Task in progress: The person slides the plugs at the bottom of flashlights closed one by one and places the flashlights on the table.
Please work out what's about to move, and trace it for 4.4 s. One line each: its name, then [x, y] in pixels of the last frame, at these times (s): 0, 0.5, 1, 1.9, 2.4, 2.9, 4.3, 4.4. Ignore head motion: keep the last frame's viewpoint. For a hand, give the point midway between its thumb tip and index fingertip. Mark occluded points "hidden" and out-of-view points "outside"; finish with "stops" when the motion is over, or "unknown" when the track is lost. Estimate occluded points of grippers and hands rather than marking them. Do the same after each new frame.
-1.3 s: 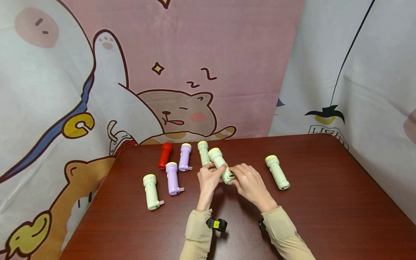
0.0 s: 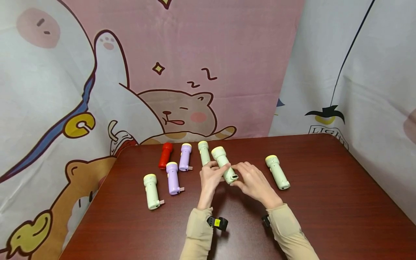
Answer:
pale green flashlight: [224, 165] [235, 164] [247, 167] [259, 174] stops
left hand: [228, 164] [239, 163] [250, 167] [263, 174] [268, 176] [268, 173] [261, 169] [259, 168]
right hand: [233, 177] [243, 175] [259, 174] [282, 174] stops

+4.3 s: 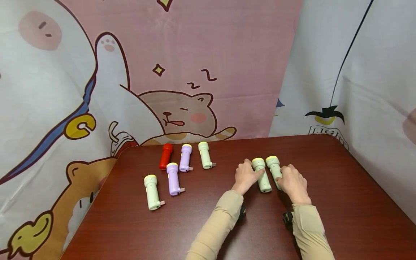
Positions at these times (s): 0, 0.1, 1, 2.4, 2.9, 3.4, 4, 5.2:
left hand: [261, 170] [259, 168] [228, 153] [208, 153] stops

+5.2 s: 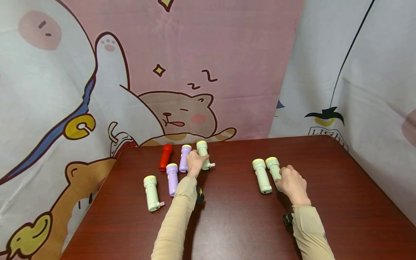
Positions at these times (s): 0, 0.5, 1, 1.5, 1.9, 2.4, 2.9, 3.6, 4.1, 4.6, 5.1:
pale green flashlight: [204, 155] [207, 152] [209, 152] [210, 154] [211, 156] [211, 157] [212, 158] [215, 159] [217, 160] [219, 160] [221, 161]
left hand: [207, 156] [209, 152] [212, 152] [213, 153] [213, 154] [213, 156] [214, 157] [217, 158] [220, 159] [222, 159] [223, 159]
right hand: [282, 178] [282, 178] [282, 178] [282, 178] [282, 178] [282, 178] [282, 177] [281, 174] [265, 165] [245, 166] [236, 171]

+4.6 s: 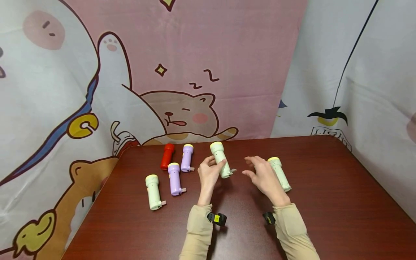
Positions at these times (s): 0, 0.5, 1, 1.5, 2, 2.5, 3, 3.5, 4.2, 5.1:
right hand: [246, 166] [237, 171] stops

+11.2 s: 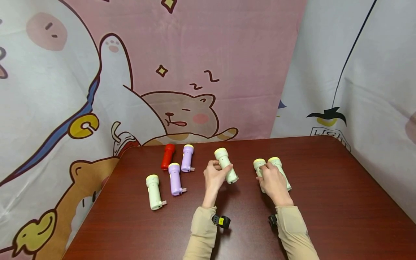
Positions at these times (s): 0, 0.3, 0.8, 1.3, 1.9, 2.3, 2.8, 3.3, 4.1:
pale green flashlight: [226, 165] [228, 167] [235, 169] [243, 173] [246, 177] stops
left hand: [228, 165] [231, 166] [238, 169] [246, 174] [250, 176] [251, 175] [252, 175] [251, 176] [238, 169]

